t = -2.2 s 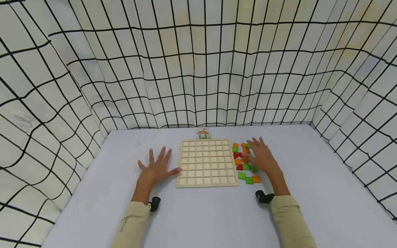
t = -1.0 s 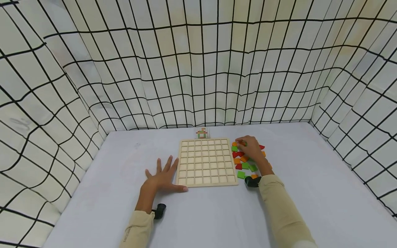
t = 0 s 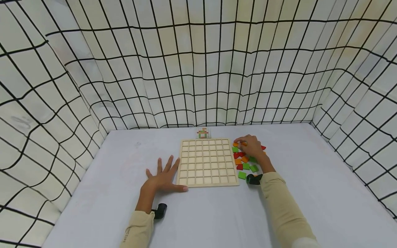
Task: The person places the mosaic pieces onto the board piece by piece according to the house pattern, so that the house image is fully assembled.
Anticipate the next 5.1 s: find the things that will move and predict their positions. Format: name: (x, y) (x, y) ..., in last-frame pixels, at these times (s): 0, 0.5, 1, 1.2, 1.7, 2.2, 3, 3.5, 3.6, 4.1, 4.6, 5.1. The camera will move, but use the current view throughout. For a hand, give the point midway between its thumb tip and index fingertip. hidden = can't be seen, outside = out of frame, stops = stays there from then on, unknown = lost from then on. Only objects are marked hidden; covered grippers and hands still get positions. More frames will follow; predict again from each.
orange round mosaic piece: (236, 145) (236, 145) (237, 144) (236, 144) (223, 144) (212, 144) (206, 143) stops
right hand: (229, 143) (229, 144) (229, 143) (228, 143) (214, 143) (204, 143) (197, 143) (197, 142) (197, 142) (197, 142) (199, 140) (205, 138)

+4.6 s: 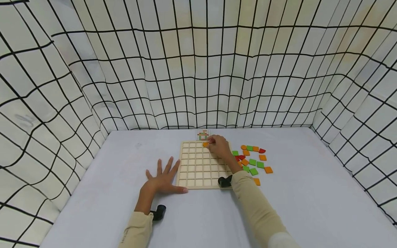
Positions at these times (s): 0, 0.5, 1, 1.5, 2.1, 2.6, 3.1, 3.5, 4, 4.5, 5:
orange round mosaic piece: (244, 147) (244, 147) (244, 147) (244, 147) (244, 146) (244, 146) (239, 143) (230, 143) (220, 144) (214, 144) (213, 144)
right hand: (199, 142) (206, 140) (222, 141) (234, 145) (235, 146) (235, 145) (230, 143) (221, 143) (210, 144) (205, 144) (204, 143)

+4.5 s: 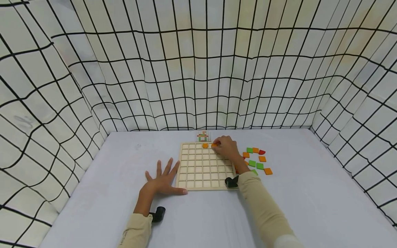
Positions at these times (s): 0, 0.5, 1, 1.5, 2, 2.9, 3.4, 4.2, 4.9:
right hand: (205, 145) (203, 144) (203, 144) (203, 144) (204, 145) (206, 143) (219, 142) (238, 145) (238, 154)

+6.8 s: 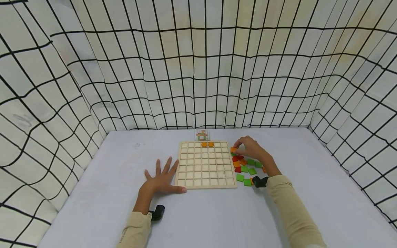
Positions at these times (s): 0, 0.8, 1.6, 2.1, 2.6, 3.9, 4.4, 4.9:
orange square mosaic piece: (234, 149) (216, 149) (206, 149) stops
right hand: (226, 150) (208, 149) (198, 148) (198, 149) (197, 149) (198, 149) (202, 148) (212, 148)

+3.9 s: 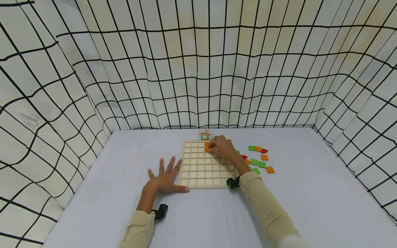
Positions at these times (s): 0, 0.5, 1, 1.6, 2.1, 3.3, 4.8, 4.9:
red quarter-circle mosaic piece: (238, 159) (238, 159) (238, 159) (238, 159) (238, 159) (239, 156) (231, 155) (229, 154)
right hand: (201, 149) (205, 148) (215, 148) (229, 151) (230, 157) (231, 157) (224, 155) (222, 155)

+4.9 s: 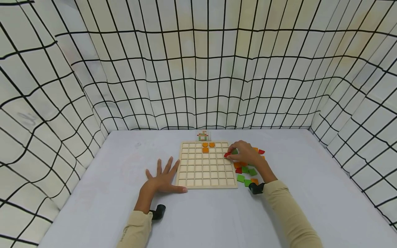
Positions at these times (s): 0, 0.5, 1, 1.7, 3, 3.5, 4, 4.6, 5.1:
red quarter-circle mosaic piece: (227, 155) (213, 156) (200, 156) (194, 156) stops
right hand: (219, 155) (206, 156) (194, 156) (187, 156) (185, 156) (185, 156) (185, 155) (192, 152) (205, 149)

